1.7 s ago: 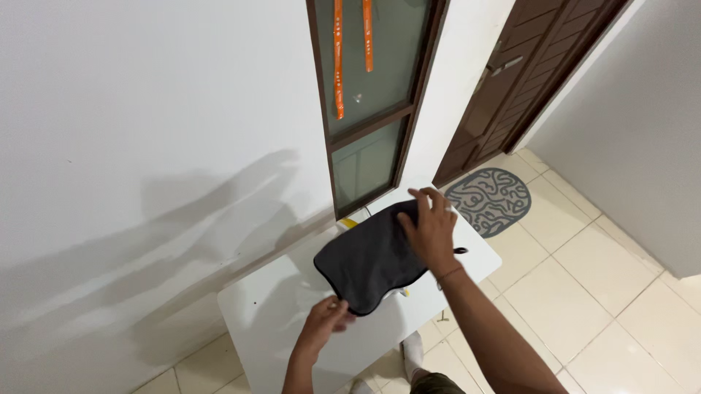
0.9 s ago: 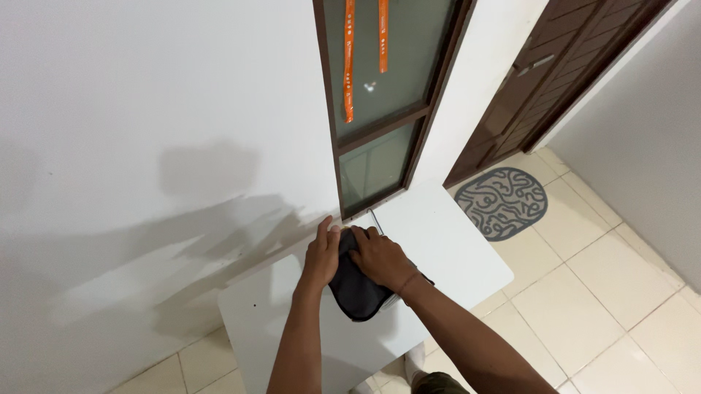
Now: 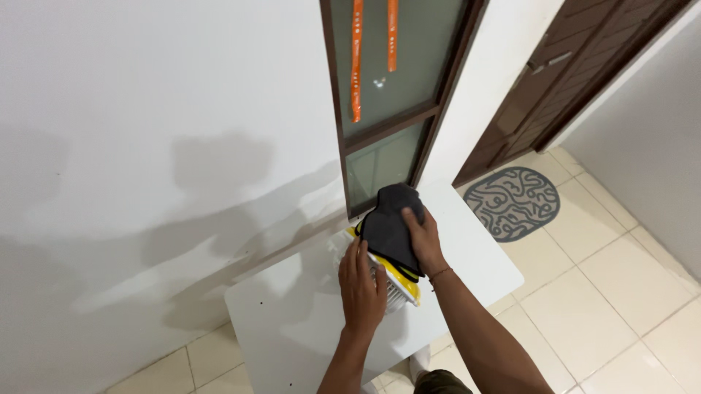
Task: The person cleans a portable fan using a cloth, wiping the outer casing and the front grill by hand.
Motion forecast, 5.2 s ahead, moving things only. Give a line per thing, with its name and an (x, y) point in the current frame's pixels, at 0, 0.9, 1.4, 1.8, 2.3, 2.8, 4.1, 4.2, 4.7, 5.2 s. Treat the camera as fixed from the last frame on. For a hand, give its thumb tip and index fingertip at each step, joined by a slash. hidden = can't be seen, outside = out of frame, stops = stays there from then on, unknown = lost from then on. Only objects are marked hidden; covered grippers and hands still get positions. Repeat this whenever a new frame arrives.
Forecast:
dark gray and yellow cloth: (392, 230) (432, 299) (400, 239) (401, 255) (395, 245) (408, 287) (414, 271) (402, 263) (426, 293) (422, 284)
left hand: (378, 266)/(363, 242) (392, 264)/(355, 236) (371, 248)/(359, 230) (369, 250)/(361, 231) (373, 255)/(365, 235) (376, 255)/(366, 234) (400, 277)/(364, 237) (401, 275)/(365, 235) (399, 273)/(364, 236) (400, 260)/(366, 234)
right hand: (407, 212)/(401, 207) (438, 302)/(433, 285) (410, 245)/(399, 228) (406, 272)/(401, 264) (405, 258)/(391, 238) (401, 272)/(396, 267) (410, 257)/(405, 240) (398, 257)/(389, 238) (413, 284)/(407, 274) (410, 269)/(402, 259)

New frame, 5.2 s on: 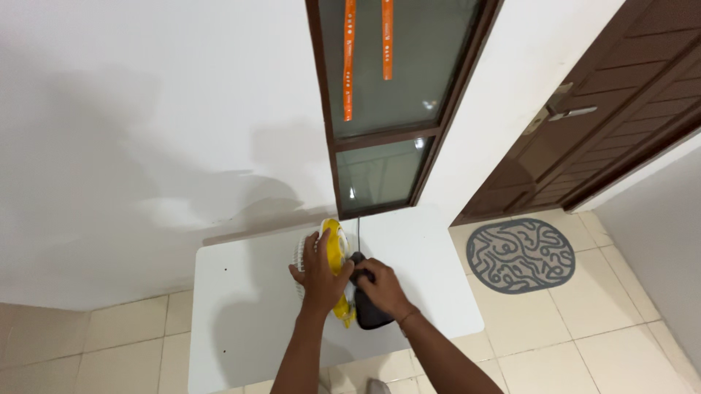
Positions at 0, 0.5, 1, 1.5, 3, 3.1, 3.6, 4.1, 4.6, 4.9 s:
dark gray and yellow cloth: (367, 295) (367, 283) (347, 251) (333, 244) (358, 279) (369, 296) (329, 253) (347, 261) (353, 262) (336, 251)
left hand: (352, 265)/(327, 232) (346, 304)/(351, 291) (280, 335)/(288, 322) (262, 303)/(266, 294) (323, 272)/(322, 245) (326, 273)/(321, 245) (325, 269)/(321, 244) (317, 256)/(319, 238) (305, 247)/(313, 242) (310, 245)/(316, 240)
right hand: (360, 277)/(357, 267) (355, 256)/(357, 244) (346, 234)/(352, 223) (324, 254)/(334, 234) (359, 272)/(367, 263) (374, 270)/(381, 269) (321, 265)/(326, 246) (347, 244)/(357, 238) (347, 249)/(356, 241) (329, 255)/(335, 238)

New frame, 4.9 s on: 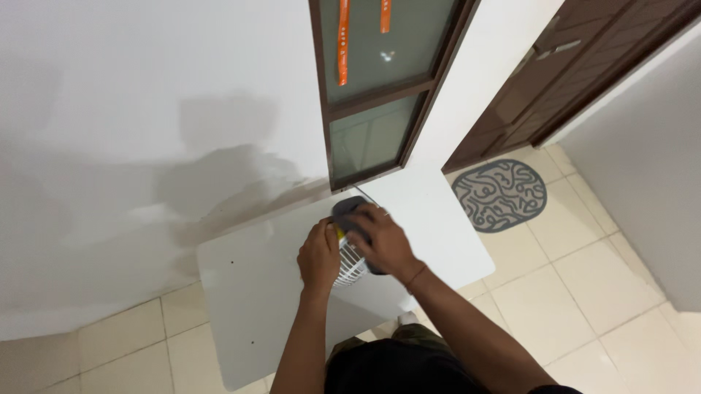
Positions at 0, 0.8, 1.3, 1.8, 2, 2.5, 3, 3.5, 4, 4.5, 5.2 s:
dark gray and yellow cloth: (359, 228) (403, 241) (388, 245) (377, 277) (381, 290) (366, 272) (363, 274) (368, 272) (356, 268) (364, 248) (348, 261)
yellow and white portable fan: (347, 252) (374, 247) (363, 256) (341, 265) (336, 265) (329, 265) (327, 265) (330, 263) (332, 262) (335, 262) (314, 278)
left hand: (329, 227)/(332, 220) (371, 251)/(340, 226) (360, 253)/(335, 239) (329, 258)/(307, 247) (317, 260)/(297, 251) (312, 263)/(291, 255) (312, 262)/(291, 256) (312, 261)/(292, 254) (316, 261)/(295, 255) (320, 260)/(299, 253) (276, 298)/(277, 294)
right hand: (353, 233)/(356, 215) (394, 228)/(394, 216) (378, 273)/(374, 250) (373, 274)/(378, 253) (374, 272)/(381, 257) (353, 263)/(358, 244) (356, 278)/(358, 260) (356, 256)/(363, 242) (343, 293)/(338, 271) (321, 241)/(321, 230) (334, 273)/(331, 252)

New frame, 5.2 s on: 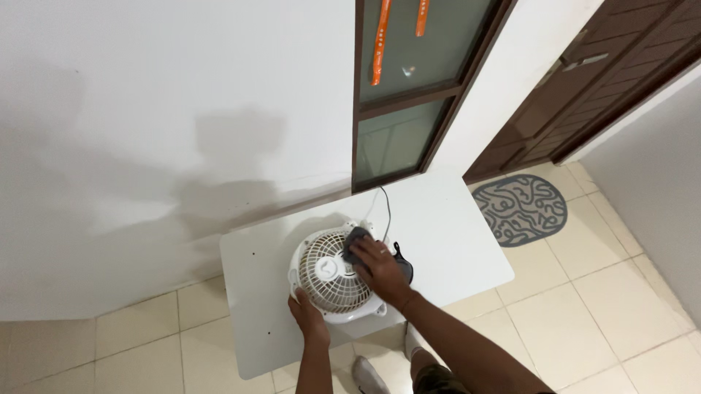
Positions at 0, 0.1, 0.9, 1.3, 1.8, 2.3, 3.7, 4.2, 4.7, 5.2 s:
dark gray and yellow cloth: (372, 255) (373, 262) (392, 293) (405, 297) (401, 298) (401, 302) (402, 297) (394, 314) (388, 327) (395, 298)
left hand: (298, 289)/(297, 286) (297, 291)/(298, 288) (372, 268)/(357, 244) (367, 268)/(354, 246) (366, 267)/(352, 245) (366, 266)/(352, 245) (367, 266)/(351, 247) (366, 268)/(352, 246) (367, 265)/(356, 247) (366, 285)/(366, 280)
right hand: (359, 266)/(357, 244) (357, 280)/(351, 258) (386, 267)/(392, 261) (387, 309)/(381, 286) (384, 279)/(379, 262) (383, 288)/(381, 268) (391, 299)/(381, 274) (382, 325)/(371, 303) (379, 301)/(374, 297) (404, 259)/(394, 266)

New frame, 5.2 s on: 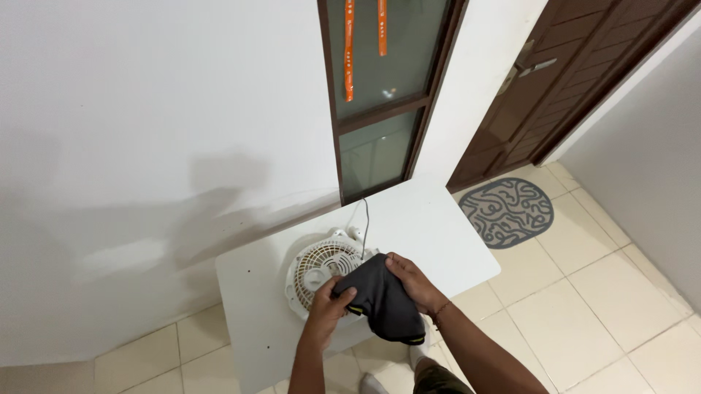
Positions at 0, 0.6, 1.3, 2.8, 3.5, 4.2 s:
dark gray and yellow cloth: (383, 298) (351, 302) (340, 278) (369, 244) (354, 240) (364, 216)
yellow and white portable fan: (330, 278) (330, 278) (332, 277) (353, 254) (351, 261) (355, 253)
left hand: (354, 288)/(354, 284) (286, 283)/(292, 277) (303, 305)/(298, 299) (354, 264)/(331, 242) (365, 269)/(341, 252) (363, 266)/(335, 245)
right hand: (388, 259)/(379, 267) (387, 284)/(382, 276) (319, 310)/(319, 266) (371, 257)/(370, 238) (338, 254)/(332, 229) (361, 220)/(359, 209)

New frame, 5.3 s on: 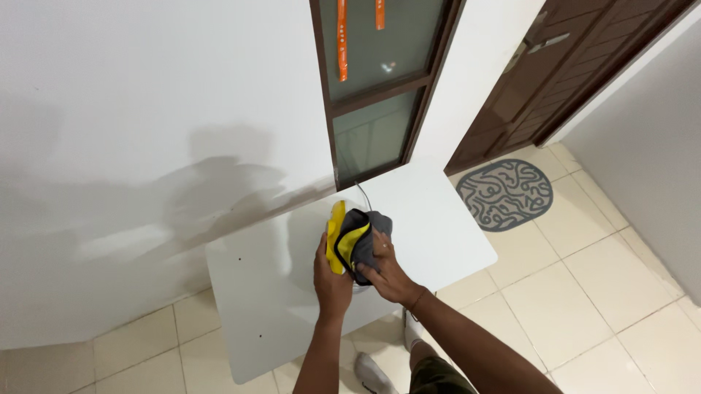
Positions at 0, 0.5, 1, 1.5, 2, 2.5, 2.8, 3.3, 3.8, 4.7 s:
dark gray and yellow cloth: (365, 243) (368, 229) (366, 217) (389, 254) (413, 256) (386, 238) (388, 250) (428, 225) (411, 222) (418, 256)
yellow and white portable fan: (349, 246) (351, 245) (351, 246) (349, 249) (361, 248) (373, 252) (372, 254) (389, 236) (385, 240) (396, 231)
left hand: (352, 261)/(324, 233) (354, 258)/(325, 235) (355, 257)/(324, 234) (354, 257)/(323, 234) (377, 250)/(336, 239) (347, 240)/(337, 222) (368, 242)/(371, 224) (384, 221)/(368, 218) (389, 219)/(381, 208) (393, 216)/(385, 207)
right hand: (361, 265)/(362, 235) (365, 246)/(372, 225) (360, 211)/(365, 215) (388, 250)/(383, 251) (432, 242)/(413, 235) (390, 269)/(388, 243) (409, 277)/(393, 266) (438, 216)/(424, 190) (412, 230)/(407, 211) (419, 242)/(424, 234)

